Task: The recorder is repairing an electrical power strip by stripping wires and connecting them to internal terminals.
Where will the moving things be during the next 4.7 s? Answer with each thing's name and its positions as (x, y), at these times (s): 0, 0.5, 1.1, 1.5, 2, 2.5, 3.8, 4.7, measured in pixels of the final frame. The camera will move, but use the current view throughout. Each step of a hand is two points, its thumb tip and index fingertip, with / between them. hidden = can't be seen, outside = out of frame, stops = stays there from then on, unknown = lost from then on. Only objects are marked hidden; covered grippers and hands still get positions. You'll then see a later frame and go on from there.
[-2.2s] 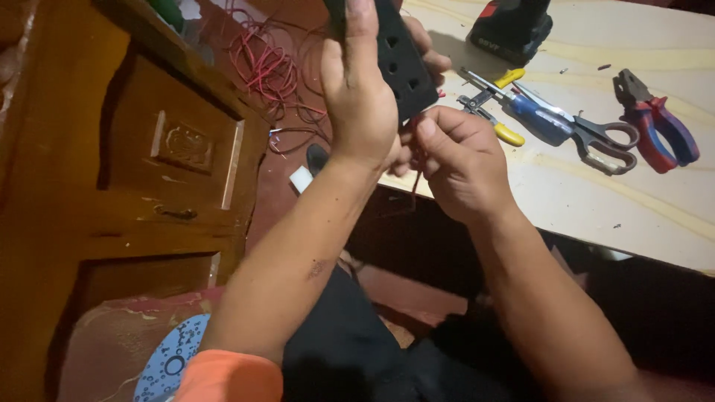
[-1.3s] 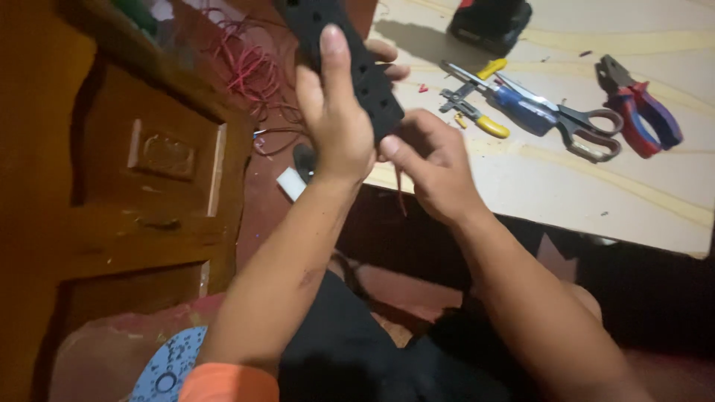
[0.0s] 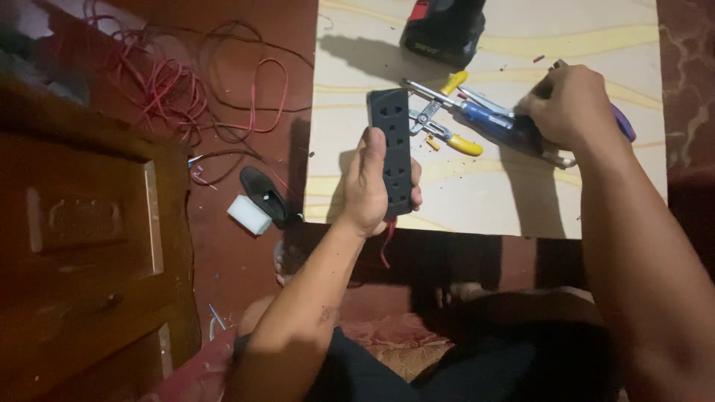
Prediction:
black power strip with red cord: (392, 153) (394, 155) (389, 148) (367, 147) (355, 147) (352, 145) (348, 143) (357, 157)
small silver screw: hidden (400, 129) (388, 124) (367, 123) (349, 120) (347, 120) (343, 121) (352, 138)
small silver screw: hidden hidden hidden hidden hidden (377, 171) (396, 153) (388, 175)
left hand: (371, 129)/(403, 138) (374, 133)/(401, 132) (370, 130)/(397, 124) (344, 129)/(377, 135) (326, 127)/(359, 133) (326, 129)/(354, 128) (318, 129)/(361, 131) (327, 143)/(373, 157)
right hand: (524, 97)/(534, 94) (407, 133)/(406, 129) (388, 122)/(406, 111) (428, 92)/(425, 84) (426, 105)/(423, 97) (381, 175)/(378, 171) (406, 148)/(411, 145) (399, 175)/(392, 171)

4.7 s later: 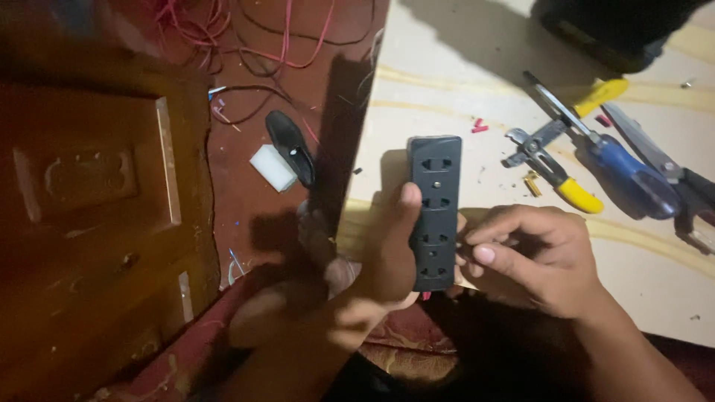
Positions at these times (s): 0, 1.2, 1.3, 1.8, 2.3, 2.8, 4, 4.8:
black power strip with red cord: (436, 214) (438, 220) (440, 220) (446, 226) (445, 227) (436, 208) (427, 209) (388, 164)
blue-handled screwdriver: (606, 152) (606, 152) (606, 152) (606, 152) (606, 152) (606, 152) (606, 152) (600, 234)
small silver screw: (437, 184) (439, 190) (443, 191) (451, 204) (449, 208) (438, 181) (434, 180) (385, 133)
small silver screw: (467, 247) (462, 239) (464, 240) (469, 250) (468, 253) (453, 247) (429, 251) (397, 205)
left hand: (402, 188)/(454, 214) (413, 196)/(448, 193) (417, 195)/(447, 197) (421, 209)/(451, 201) (423, 209)/(454, 196) (412, 192)/(457, 197) (406, 194)/(435, 186) (359, 152)/(391, 146)
right hand: (483, 253)/(475, 243) (469, 246)/(478, 237) (471, 245)/(479, 236) (478, 254)/(485, 249) (483, 256)/(483, 251) (466, 255)/(467, 247) (446, 250)/(467, 239) (624, 295)/(662, 268)

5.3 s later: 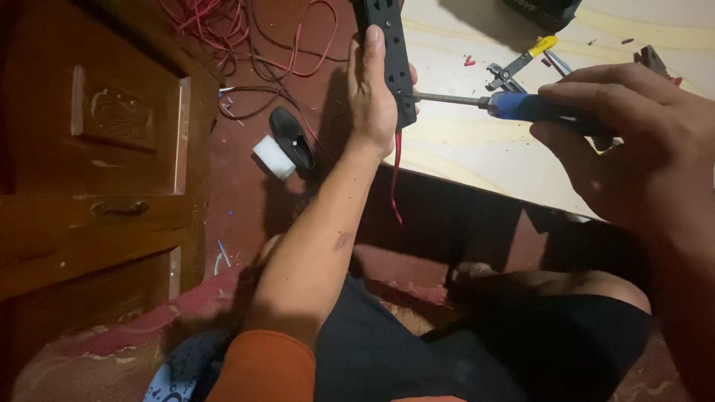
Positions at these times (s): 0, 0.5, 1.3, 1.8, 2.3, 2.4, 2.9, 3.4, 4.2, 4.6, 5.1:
black power strip with red cord: (392, 58) (390, 59) (386, 49) (382, 48) (382, 45) (382, 41) stops
blue-handled screwdriver: (508, 105) (496, 102) (509, 74) (520, 75) (509, 77) (516, 75) (505, 74) (508, 81) (502, 79) (508, 73) (505, 74)
small silver screw: (389, 25) (390, 26) (387, 19) (381, 19) (381, 15) (380, 10) (378, 11) (378, 11) (383, 9) (373, 9) (378, 5)
small silver screw: (402, 94) (400, 92) (402, 86) (398, 84) (397, 82) (396, 80) (395, 81) (395, 81) (399, 79) (391, 77) (393, 74)
left hand: (370, 34)/(395, 50) (375, 35)/(395, 46) (370, 33)/(391, 35) (369, 31)/(387, 33) (364, 25)/(382, 32) (360, 22)/(383, 32) (360, 20)/(388, 39) (389, 24)/(388, 22) (393, 21)/(390, 16) (387, 21)/(381, 25) (381, 19)/(382, 20)
right hand: (538, 130)/(547, 90) (535, 131)/(540, 94) (551, 78)/(572, 33) (552, 93)/(574, 18) (540, 86)/(555, 31) (544, 93)/(562, 26) (530, 94)/(556, 38) (528, 113)/(547, 46) (516, 109)/(545, 43) (514, 101)/(537, 27) (485, 93)/(512, 48)

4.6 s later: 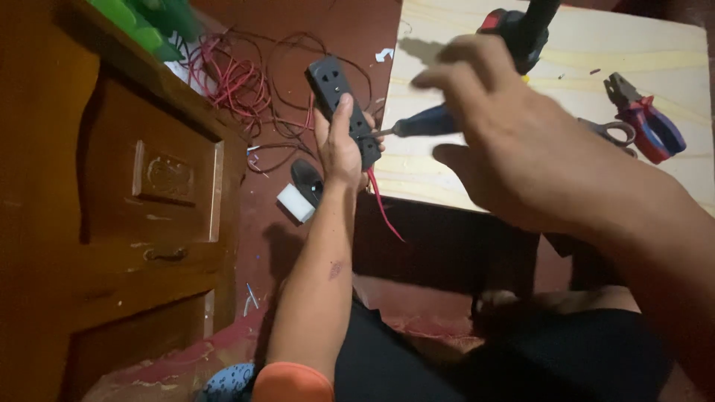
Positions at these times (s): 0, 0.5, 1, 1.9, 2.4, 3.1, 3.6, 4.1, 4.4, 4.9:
blue-handled screwdriver: (418, 125) (411, 127) (407, 134) (406, 142) (409, 146) (418, 140) (412, 148) (413, 148) (417, 149) (428, 150)
small silver screw: (336, 90) (339, 87) (336, 89) (344, 91) (349, 89) (350, 87) (355, 88) (351, 86) (351, 86) (339, 96)
right hand: (435, 143)/(436, 89) (407, 142)/(422, 106) (414, 155)/(418, 100) (407, 168)/(424, 124) (423, 166)/(423, 124) (432, 159)/(447, 126) (425, 175)/(430, 143) (429, 175)/(428, 145) (433, 176)/(438, 145) (450, 172)/(450, 138)

